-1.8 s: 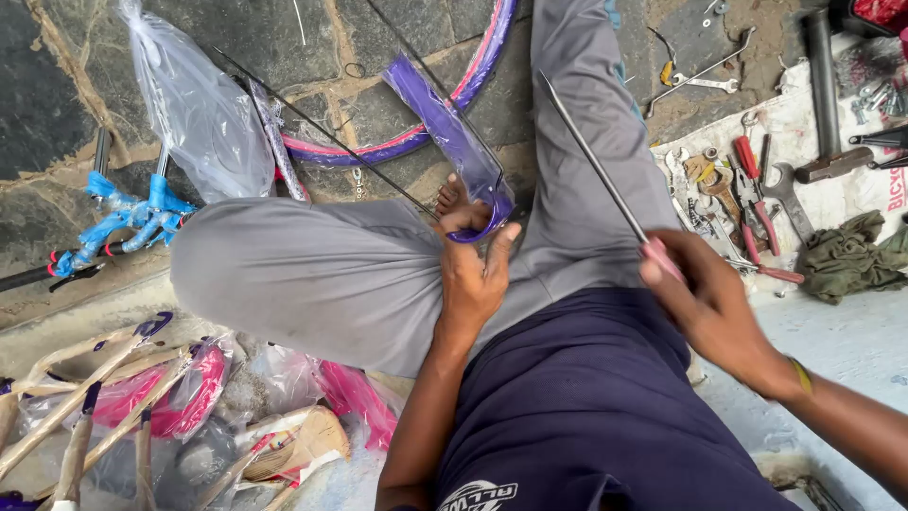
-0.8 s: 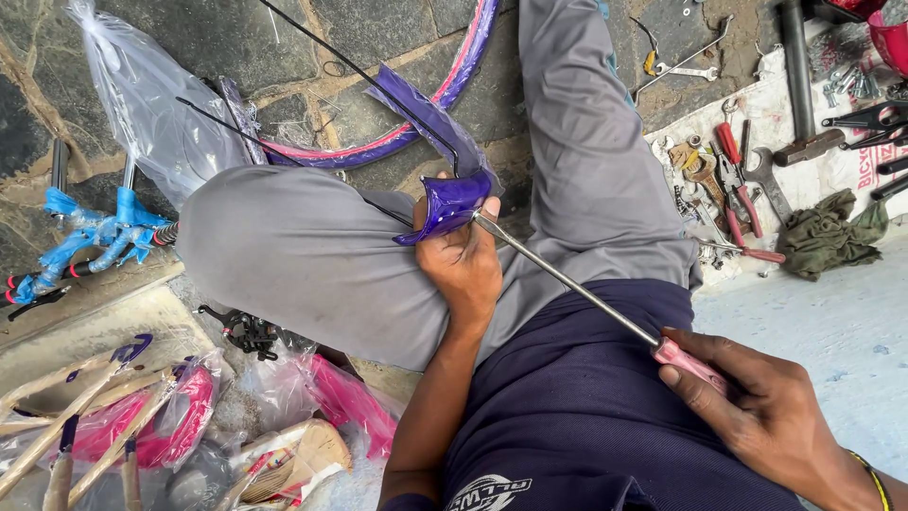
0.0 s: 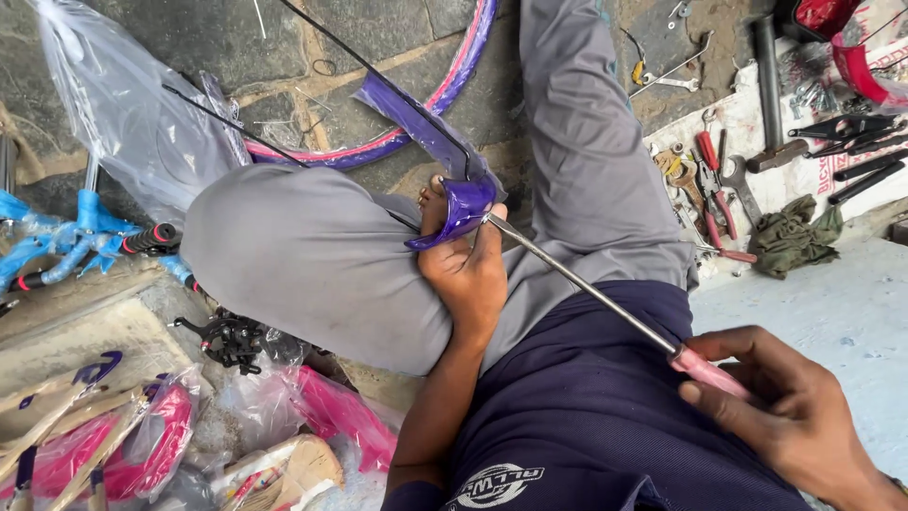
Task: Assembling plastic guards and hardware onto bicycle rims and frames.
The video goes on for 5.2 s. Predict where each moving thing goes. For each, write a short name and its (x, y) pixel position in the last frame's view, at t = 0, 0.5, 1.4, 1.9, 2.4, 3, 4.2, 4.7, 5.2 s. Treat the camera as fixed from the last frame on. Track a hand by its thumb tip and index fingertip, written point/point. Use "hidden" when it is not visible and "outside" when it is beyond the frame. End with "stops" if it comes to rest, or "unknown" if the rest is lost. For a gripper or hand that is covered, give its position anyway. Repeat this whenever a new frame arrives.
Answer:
purple mudguard with black wire stays: (465, 163) (465, 163) (474, 161) (469, 160) (479, 158) (503, 160) (828, 165) hidden hidden
long pink-handled screwdriver: (620, 312) (614, 310) (607, 318) (619, 330) (601, 330) (653, 230) (618, 149) stops
left hand: (502, 209)/(479, 191) (495, 210)/(475, 198) (480, 223)/(469, 209) (477, 215)/(459, 198) (471, 215)/(448, 190) (468, 225)/(439, 176) (187, 306)/(167, 280) (421, 131)/(393, 91) (423, 115)/(400, 93)
right hand: (691, 397)/(695, 351) (683, 391)/(691, 345) (674, 384)/(688, 349) (704, 367)/(671, 354) (664, 399)/(663, 360) (692, 205)/(690, 209) (840, 142)/(822, 136) (668, 142)/(681, 131) (614, 175)/(613, 175)

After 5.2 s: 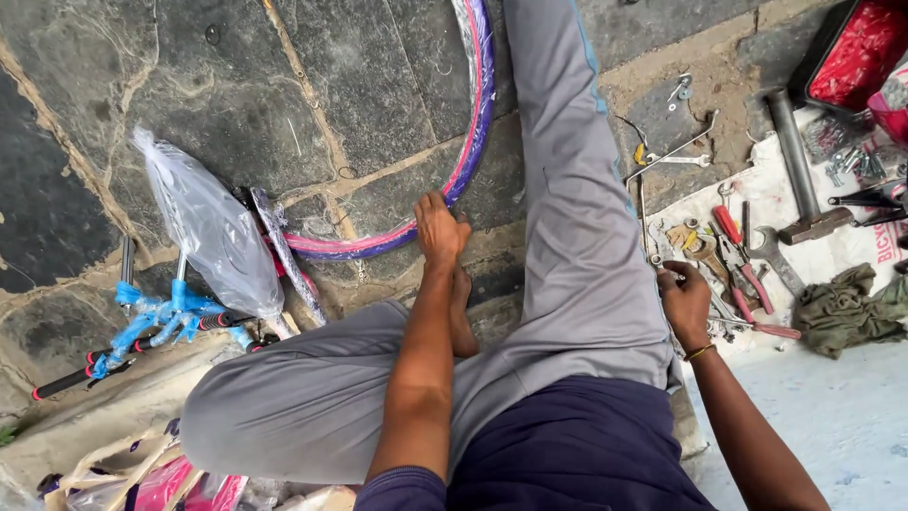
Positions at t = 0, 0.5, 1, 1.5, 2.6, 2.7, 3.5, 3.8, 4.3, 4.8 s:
plastic-wrapped purple mudguard with logo: (477, 139) (477, 139) (474, 159) (474, 153) (230, 411) (219, 446) outside (199, 427) (301, 270) (416, 347)
left hand: (462, 216)/(441, 199) (461, 216)/(446, 197) (454, 195)/(441, 194) (442, 203)/(440, 203) outside outside outside outside (435, 432)/(422, 365) (465, 434)/(452, 387)
right hand: (662, 270)/(663, 266) (674, 225)/(673, 217) (472, 190)/(478, 188) (458, 164)/(469, 161) (429, 404)/(435, 370) (432, 419)/(434, 387) (469, 358)/(466, 337) (457, 297)/(456, 271) (423, 403)/(383, 311) (464, 417)/(418, 333)

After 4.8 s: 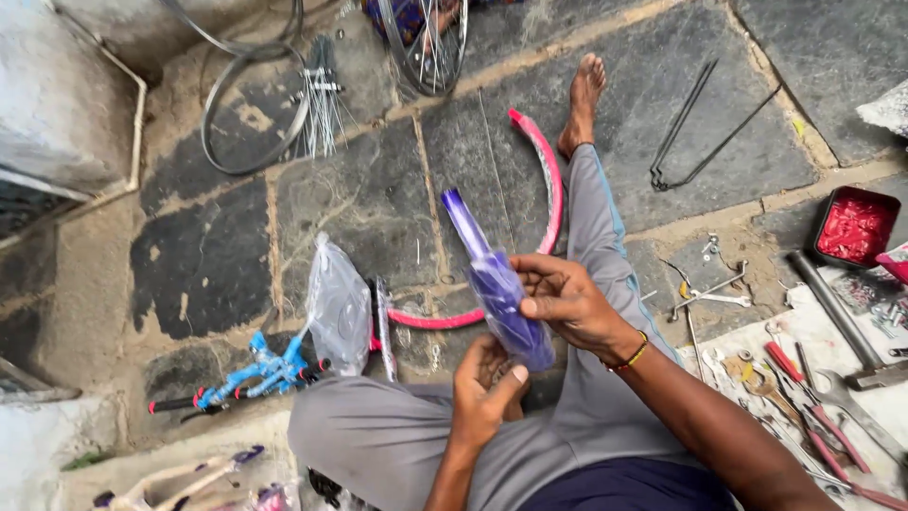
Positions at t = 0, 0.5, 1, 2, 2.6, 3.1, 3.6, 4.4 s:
plastic-wrapped purple mudguard with logo: (497, 284) (482, 294) (476, 297) (457, 277) (427, 236) (431, 230) (424, 249) (450, 278)
left hand: (517, 366)/(511, 334) (524, 410)/(521, 390) (507, 407)/(488, 367) (494, 318)/(466, 280) (372, 174)/(383, 175) (486, 290)/(483, 275) (522, 357)/(513, 336) (531, 372)/(519, 351)
right hand: (524, 308)/(502, 266) (548, 416)/(539, 395) (531, 413)/(530, 388) (452, 276)/(444, 249) (546, 396)/(542, 364) (543, 388)/(533, 349) (549, 417)/(549, 386) (773, 423)/(776, 426)

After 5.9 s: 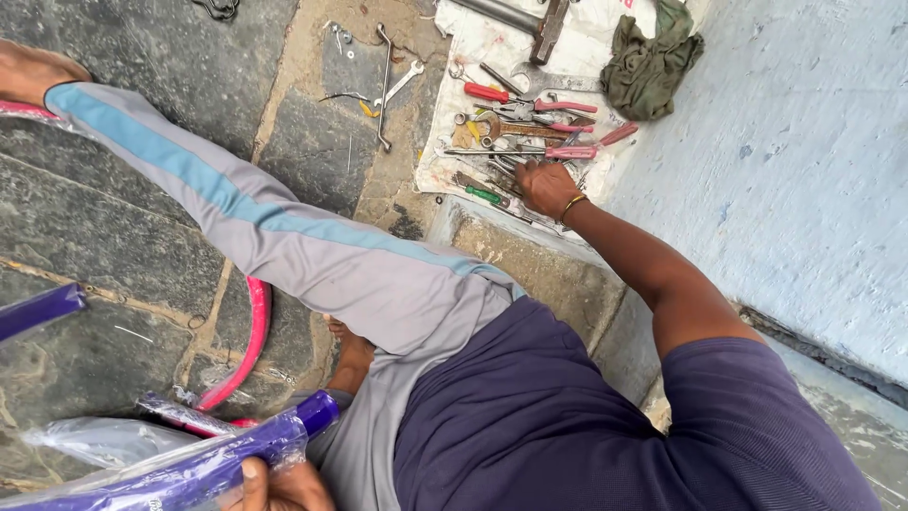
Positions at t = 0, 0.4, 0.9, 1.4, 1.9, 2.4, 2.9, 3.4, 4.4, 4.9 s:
plastic-wrapped purple mudguard with logo: (128, 487) (44, 493) (52, 496) (43, 510) (41, 472) (147, 391) (159, 379) (173, 371) (170, 349) (175, 330)
small thin metal punch: hidden hidden hidden hidden hidden (359, 319) (341, 429) (338, 424) (358, 377) (355, 387)
left hand: (251, 457)/(244, 435) (274, 436)/(241, 425) (279, 436)/(252, 420) (275, 448)/(246, 425) (290, 434)/(246, 404) (356, 391)/(331, 376) (354, 387)/(333, 376) (358, 383)/(339, 375) (357, 369)/(337, 366) (368, 370)/(352, 359)
right hand: (530, 189)/(526, 170) (512, 215)/(500, 207) (518, 212)/(516, 209) (542, 155)/(541, 158) (571, 124)/(573, 120) (371, 319)/(370, 303) (363, 434)/(345, 432) (372, 434)/(347, 438) (383, 382)/(384, 376) (366, 396)/(382, 383)

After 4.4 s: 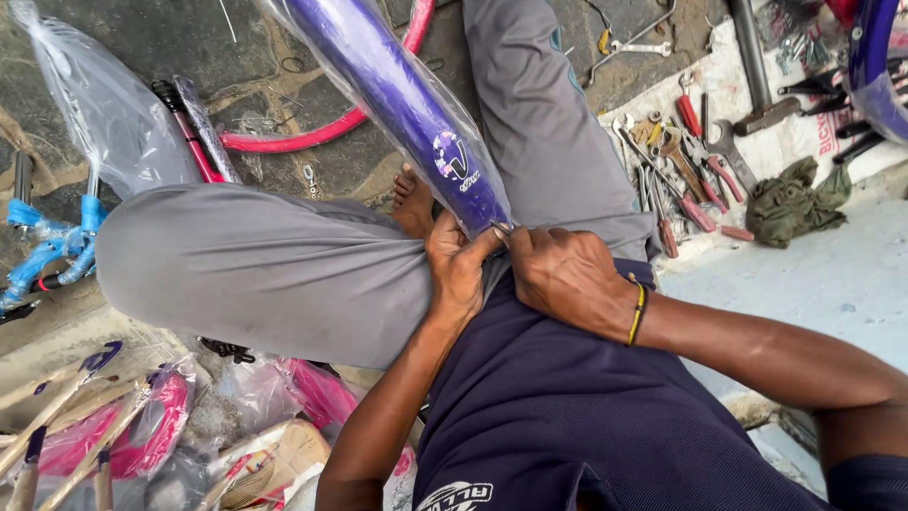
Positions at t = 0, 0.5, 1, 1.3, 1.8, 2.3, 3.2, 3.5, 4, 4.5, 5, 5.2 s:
plastic-wrapped purple mudguard with logo: (376, 68) (388, 58) (378, 65) (380, 64) (372, 58) (343, 62) (314, 59) (329, 126) (462, 143) outside (11, 474) (21, 476)
small thin metal punch: (504, 234) (514, 236) (517, 238) (513, 230) (510, 228) (508, 227) (517, 259) (511, 242) (502, 217) (495, 196) (371, 129) (315, 99)
left hand: (500, 228)/(490, 212) (506, 237)/(499, 218) (504, 235)/(490, 213) (507, 238)/(495, 219) (495, 228)/(483, 206) (496, 228)/(481, 202) (492, 272)/(481, 220) (273, 197)/(110, 195) (474, 255)/(445, 215) (231, 343)/(16, 227) (27, 471)/outside (89, 436)/outside
right hand: (525, 254)/(530, 249) (522, 249)/(540, 250) (534, 254)/(552, 258) (528, 223)/(547, 232) (528, 269)/(545, 268) (519, 243)/(534, 240) (541, 278)/(545, 262) (460, 363)/(431, 329) (425, 409)/(426, 390) (515, 219)/(491, 204) (400, 82)/(387, 114) (344, 100)/(344, 126)

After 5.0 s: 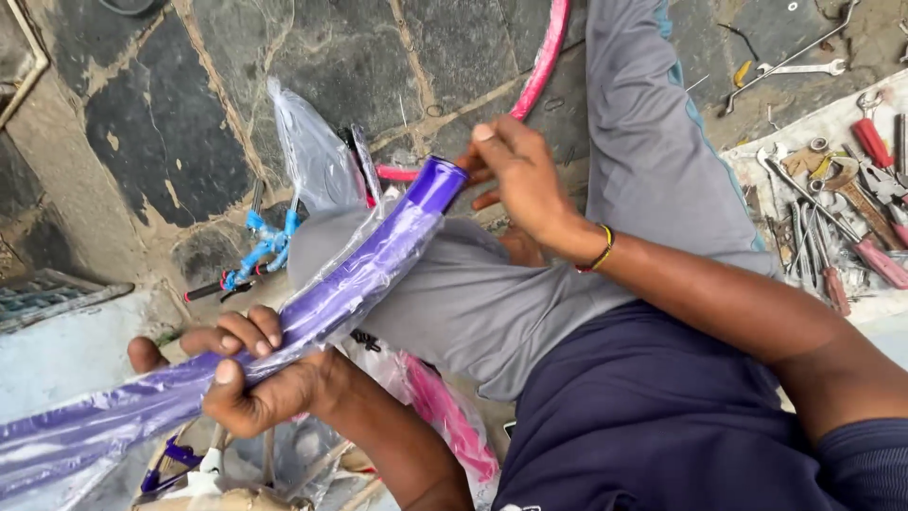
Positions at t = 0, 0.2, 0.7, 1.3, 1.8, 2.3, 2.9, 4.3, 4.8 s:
plastic-wrapped purple mudguard with logo: (213, 369) (217, 372) (213, 381) (224, 397) (216, 381) (240, 388) (255, 378) stops
small thin metal punch: (460, 159) (420, 135) (449, 201) (443, 198) (451, 192) (435, 264) (407, 271) hidden hidden
left hand: (220, 368)/(125, 349) (252, 358)/(174, 326) (265, 373)/(182, 335) outside/(77, 441) (134, 433)/(133, 376) (142, 438)/(131, 396) (144, 445)/(141, 404) (146, 439)/(138, 398) (156, 435)/(144, 399)
right hand: (489, 120)/(478, 145) (441, 137)/(442, 156) (471, 212)/(459, 198) (469, 210)/(463, 194) (477, 207)/(471, 191) (448, 264)/(450, 234) (432, 278)/(423, 271) (440, 270)/(419, 270) (440, 275)/(411, 256)

